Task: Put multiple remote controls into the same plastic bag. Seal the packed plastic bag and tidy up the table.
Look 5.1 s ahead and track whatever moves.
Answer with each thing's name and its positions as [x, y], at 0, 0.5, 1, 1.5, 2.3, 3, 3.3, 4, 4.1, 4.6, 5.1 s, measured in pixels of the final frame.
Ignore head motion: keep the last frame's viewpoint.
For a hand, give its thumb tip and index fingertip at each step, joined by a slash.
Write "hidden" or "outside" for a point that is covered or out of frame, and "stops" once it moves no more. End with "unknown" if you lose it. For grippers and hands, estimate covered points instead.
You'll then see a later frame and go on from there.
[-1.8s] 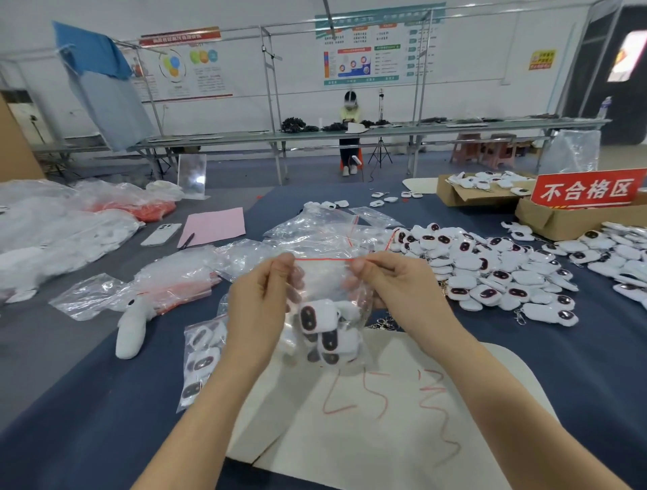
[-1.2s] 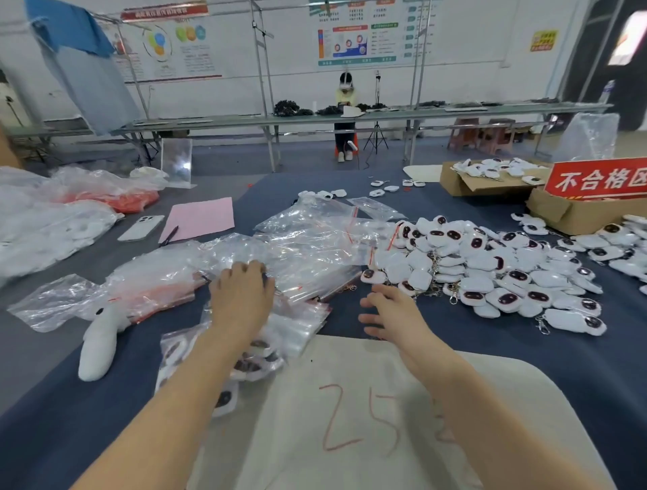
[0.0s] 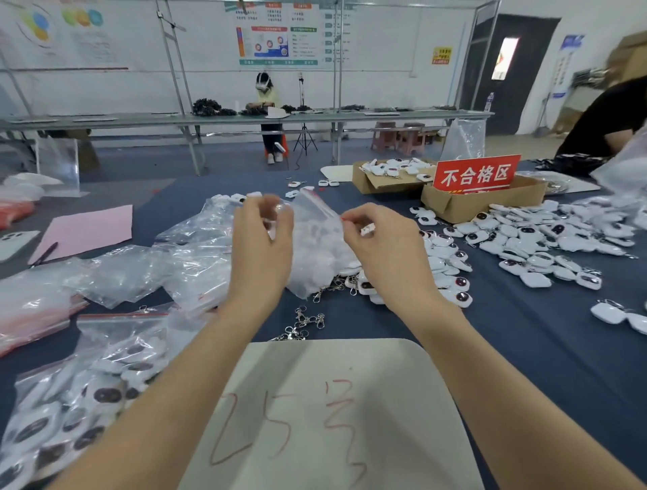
clear zip bag with red strip: [317, 245] [407, 270] [378, 343] [384, 347] [388, 338] [373, 349] stops
left hand: [287, 205]/[286, 202] [350, 284]/[366, 291] [333, 347]/[338, 348] [323, 338]/[323, 333] [342, 355]/[326, 332] [323, 285]/[315, 273] [318, 270]/[313, 280] [314, 278]/[319, 275] [316, 277]/[318, 277] [316, 281]/[320, 284] [314, 286]/[324, 283]
right hand: [346, 220]/[338, 221] [349, 273]/[358, 282] [351, 309]/[347, 309] [351, 321]/[341, 304] [350, 310]/[336, 295] [343, 292]/[331, 290] [344, 275]/[334, 269] [323, 285]/[311, 274] [323, 284]/[311, 273] [321, 283]/[313, 273] [327, 283]/[319, 279]

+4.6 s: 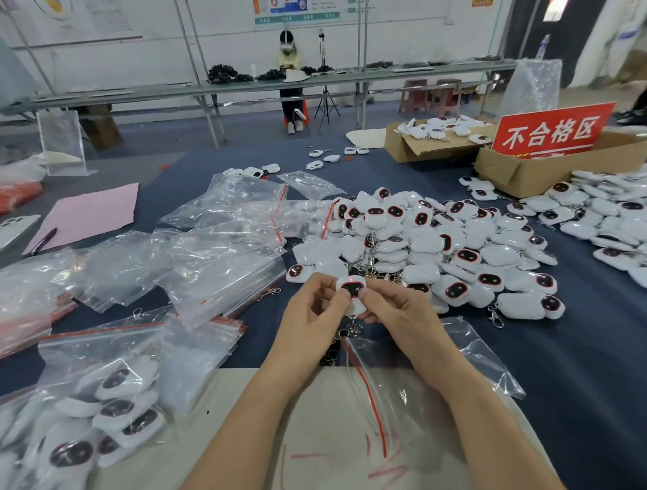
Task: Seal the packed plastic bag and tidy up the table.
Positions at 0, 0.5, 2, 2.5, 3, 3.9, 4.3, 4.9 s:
white key fob remote: [351, 294] [358, 293] [344, 291] [343, 277] [351, 288] [350, 288] [345, 283] [351, 278]
left hand: [350, 288]/[355, 290] [347, 292]/[361, 289] [342, 300]/[339, 289] [348, 292]/[340, 258] [330, 275]/[355, 317] [326, 274]/[350, 319] [323, 274]/[346, 304] [330, 285]/[346, 274]
right hand: [357, 289]/[346, 278] [363, 287]/[354, 284] [355, 299]/[352, 270] [359, 287]/[348, 284] [377, 270]/[368, 309] [375, 274]/[364, 305] [380, 271]/[362, 292] [390, 270]/[372, 292]

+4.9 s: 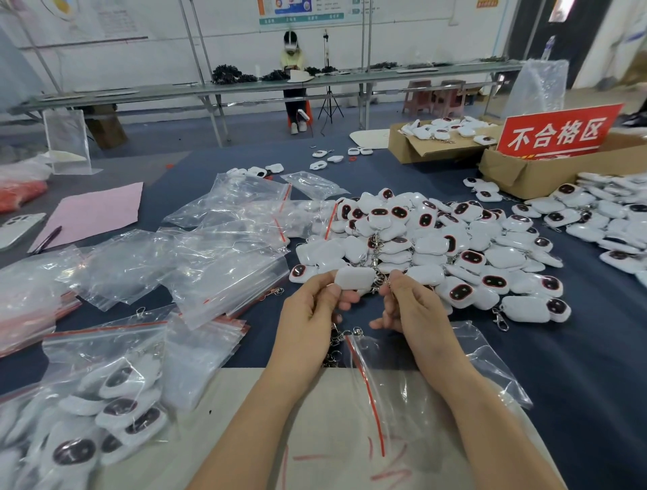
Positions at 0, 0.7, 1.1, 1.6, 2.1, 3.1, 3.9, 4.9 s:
clear zip bag with red strip: [430, 384] [430, 384] [450, 383] [468, 390] [460, 398] [437, 391] stops
white key fob remote: [355, 279] [350, 292] [364, 373] [425, 402] [423, 422] stops
white key fob remote: hidden hidden [354, 288] [354, 288] [354, 288] [350, 290] [354, 302] [358, 296]
left hand: [333, 286]/[350, 274] [327, 299]/[345, 289] [361, 386]/[371, 337] [410, 403]/[400, 358] [349, 346]/[358, 323] [342, 287]/[347, 275] [346, 286]/[361, 289] [358, 303]/[370, 286]
right hand: [393, 271]/[375, 293] [378, 285]/[357, 297] [349, 304]/[354, 326] [378, 284]/[399, 324] [374, 287]/[390, 327] [358, 296]/[352, 292] [360, 291]/[354, 291] [365, 290]/[361, 288]

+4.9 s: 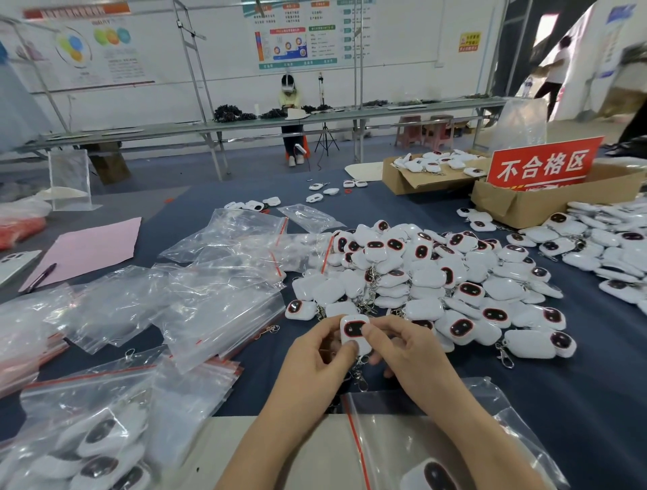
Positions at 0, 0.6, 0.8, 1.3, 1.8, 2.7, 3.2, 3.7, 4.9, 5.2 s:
white key fob remote: [356, 333] [353, 336] [354, 336] [354, 334] [354, 335] [354, 338] [356, 337] [359, 338] [306, 380] [308, 394]
left hand: [356, 341]/[368, 323] [356, 344]/[363, 327] [356, 342]/[363, 327] [352, 330]/[360, 322] [351, 330]/[361, 324] [353, 332]/[361, 328] [353, 332]/[364, 322] [359, 348]/[372, 327] [300, 387]/[314, 373] [300, 399]/[323, 382]
right hand: [363, 327]/[359, 325] [361, 329]/[356, 331] [361, 328]/[356, 329] [360, 325]/[354, 315] [360, 326]/[351, 316] [362, 334]/[354, 328] [363, 330]/[358, 327] [365, 333]/[365, 338] [377, 312]/[357, 308] [318, 378]/[313, 346]

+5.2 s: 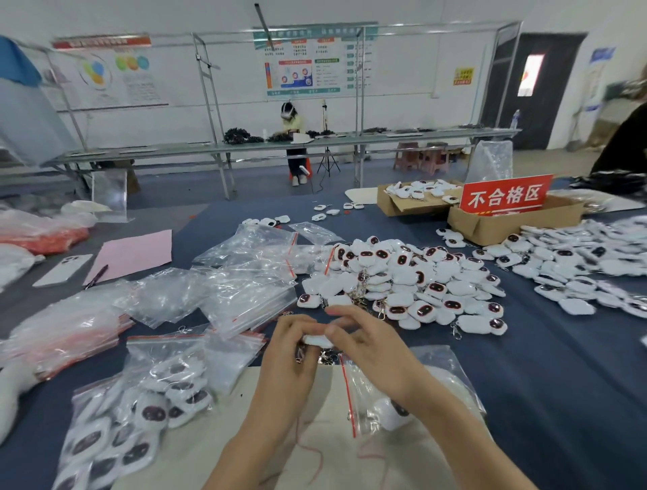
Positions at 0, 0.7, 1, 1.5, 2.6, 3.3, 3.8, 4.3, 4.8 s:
white key fob remote: [317, 340] [333, 336] [333, 343] [336, 327] [346, 390] hidden hidden [389, 386] [389, 386]
left hand: [311, 348]/[327, 332] [332, 335]/[339, 334] [327, 338]/[338, 340] [330, 332]/[343, 328] [325, 384]/[349, 382] [336, 388]/[349, 369] [353, 357]/[349, 340] [329, 323]/[327, 306] [338, 303]/[335, 299]
right hand: [325, 326]/[321, 309] [346, 340]/[331, 328] [348, 336]/[331, 329] [343, 331]/[335, 305] [373, 371]/[348, 354] [364, 368]/[345, 346] [361, 369]/[346, 342] [384, 296]/[370, 289] [362, 304]/[356, 291]

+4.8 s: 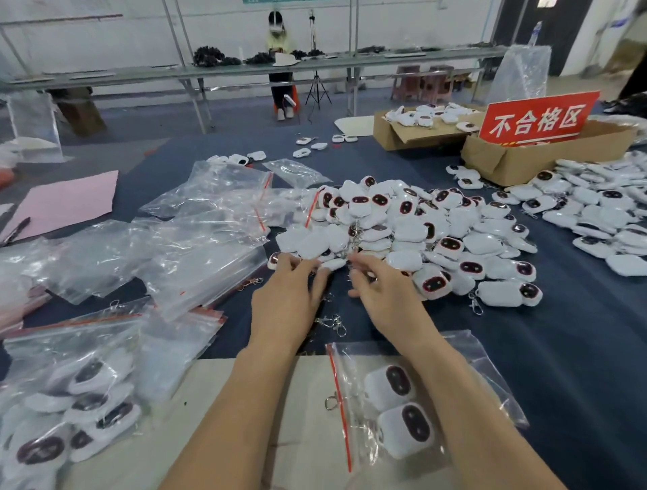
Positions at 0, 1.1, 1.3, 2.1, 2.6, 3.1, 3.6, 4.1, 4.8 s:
left hand: [322, 267]/[318, 261] [335, 259]/[349, 260] [336, 259]/[350, 260] [336, 261]/[353, 257] [345, 276]/[353, 253] [340, 275]/[349, 247] [336, 264]/[346, 245] [335, 262]/[344, 246] [340, 264]/[348, 254]
right hand: [354, 270]/[347, 252] [353, 264]/[347, 263] [352, 264]/[347, 262] [351, 262]/[349, 266] [354, 262]/[350, 264] [343, 273]/[343, 269] [347, 269]/[342, 261] stops

